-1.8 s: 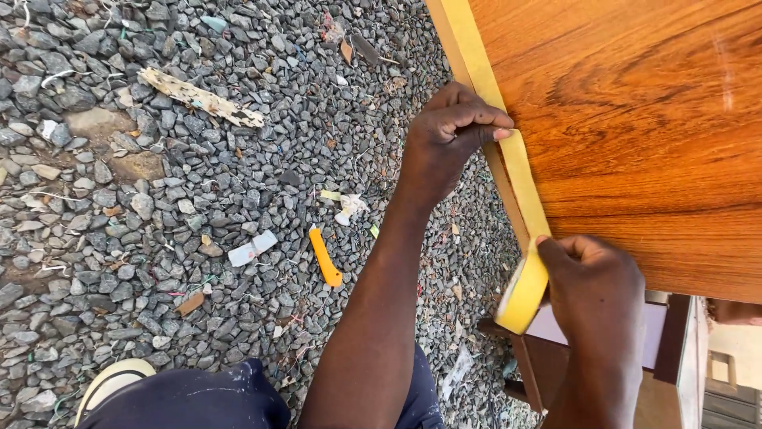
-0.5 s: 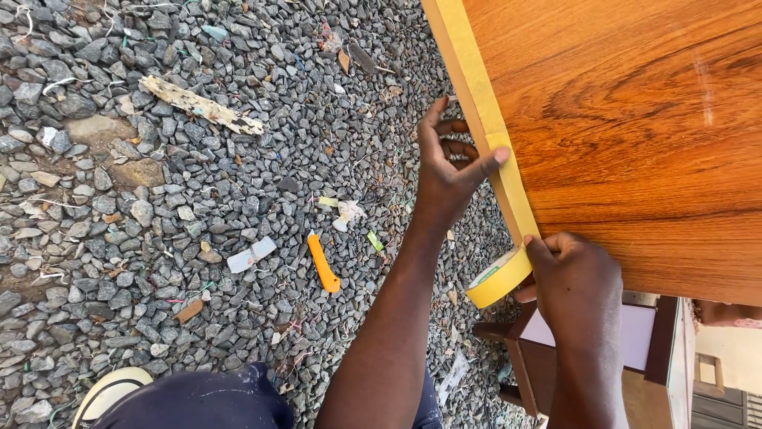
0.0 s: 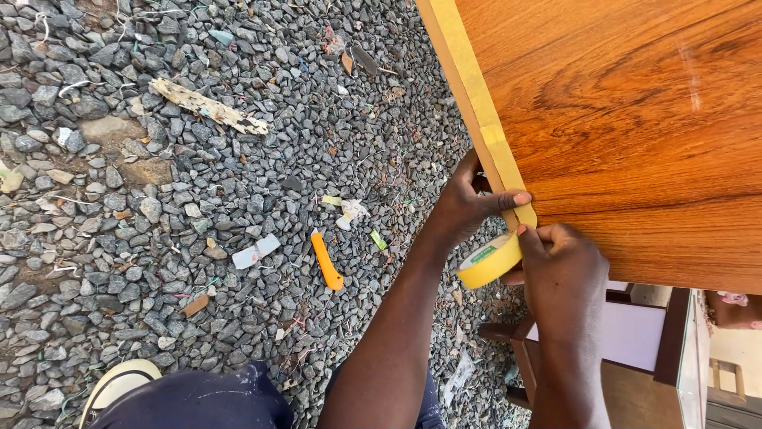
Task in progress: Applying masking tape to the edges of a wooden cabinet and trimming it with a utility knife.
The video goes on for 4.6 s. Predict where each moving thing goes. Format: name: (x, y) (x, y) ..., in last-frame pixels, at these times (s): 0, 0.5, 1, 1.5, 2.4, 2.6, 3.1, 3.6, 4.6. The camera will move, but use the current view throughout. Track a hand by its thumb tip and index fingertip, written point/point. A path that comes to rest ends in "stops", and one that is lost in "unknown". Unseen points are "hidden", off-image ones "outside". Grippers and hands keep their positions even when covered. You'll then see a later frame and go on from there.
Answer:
yellow masking tape roll: (489, 261) (498, 279) (494, 267) (493, 264) (490, 257) (512, 286) (565, 311) (576, 291) (575, 293)
left hand: (530, 197)/(502, 146) (505, 137)/(494, 123) (499, 142)/(494, 132) (511, 172)/(494, 139) (532, 217)/(517, 200) (523, 186)/(488, 160) (516, 183)/(509, 176) stops
right hand: (528, 228)/(522, 238) (522, 240)/(515, 252) (527, 230)/(522, 258) (526, 229)/(526, 264) (444, 301)/(471, 276) (462, 307)/(506, 294) (532, 308)/(530, 347) (548, 282)/(555, 320) (544, 285)/(558, 328)

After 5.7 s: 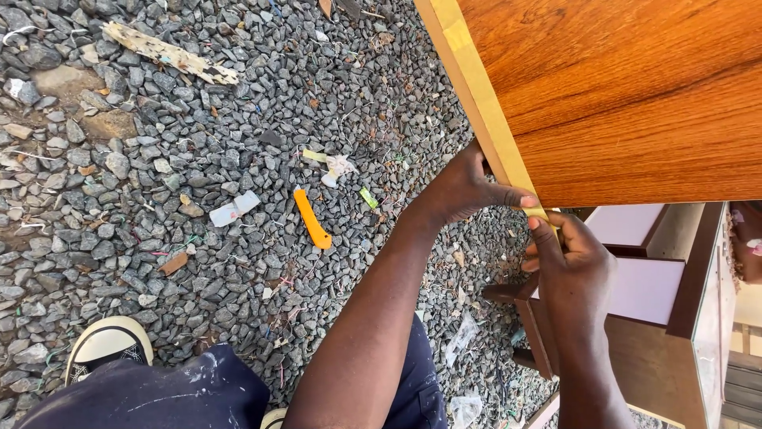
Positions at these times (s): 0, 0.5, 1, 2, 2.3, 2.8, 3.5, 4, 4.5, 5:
yellow masking tape roll: hidden (544, 227) (503, 227) (487, 220) (490, 240) (538, 230) (541, 228) (533, 231) (525, 234) (542, 231)
orange utility knife: (312, 219) (312, 219) (312, 219) (411, 280) (545, 293) (616, 289) (526, 265) (536, 249) (539, 244) (535, 241)
left hand: (533, 207)/(512, 135) (483, 148)/(473, 115) (459, 221)/(464, 204) (435, 174)/(434, 150) (499, 200)/(489, 190) (544, 242)/(538, 225) (531, 213)/(524, 230) (520, 226)/(523, 209) (495, 237)/(508, 207) (533, 215)/(545, 200)
right hand: (533, 215)/(533, 218) (530, 212)/(548, 222) (496, 233)/(549, 211) (396, 286)/(390, 288) (528, 306)/(514, 302) (582, 305)/(589, 266) (507, 254)/(507, 256) (513, 238)/(517, 238) stops

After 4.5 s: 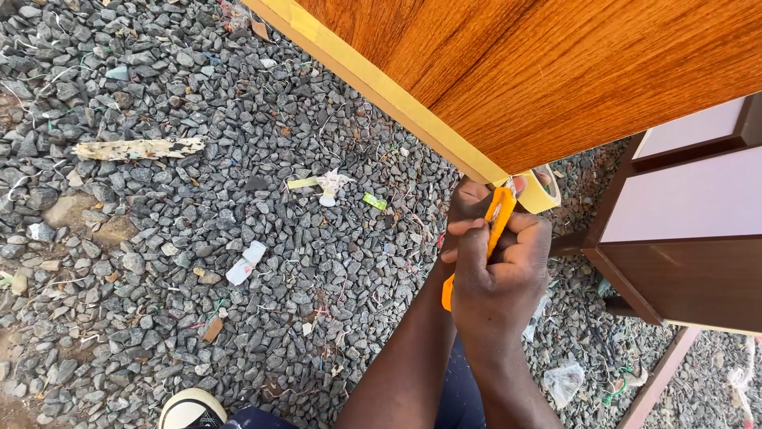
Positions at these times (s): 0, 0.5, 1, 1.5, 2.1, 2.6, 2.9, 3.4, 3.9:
yellow masking tape roll: (538, 189) (536, 191) (538, 192) (539, 193) (536, 194) (534, 194) (532, 194) (538, 192) (551, 204)
orange utility knife: (487, 238) (474, 234) (470, 235) (468, 236) (464, 235) (464, 234) (464, 236) (533, 262) hidden
left hand: (499, 207)/(508, 164) (512, 179)/(527, 152) (522, 198)/(510, 152) (519, 199)/(510, 155) (517, 189)/(520, 162) (516, 190)/(522, 164) (514, 191)/(521, 164) (520, 189)/(522, 172) (519, 194)/(519, 181)
right hand: (479, 220)/(484, 218) (474, 219)/(481, 218) (472, 221)/(479, 219) (471, 225)/(480, 221) (470, 227)/(477, 223) (467, 226)/(475, 218) (466, 227)/(475, 221) (524, 236)/(535, 228) (514, 185)/(526, 183)

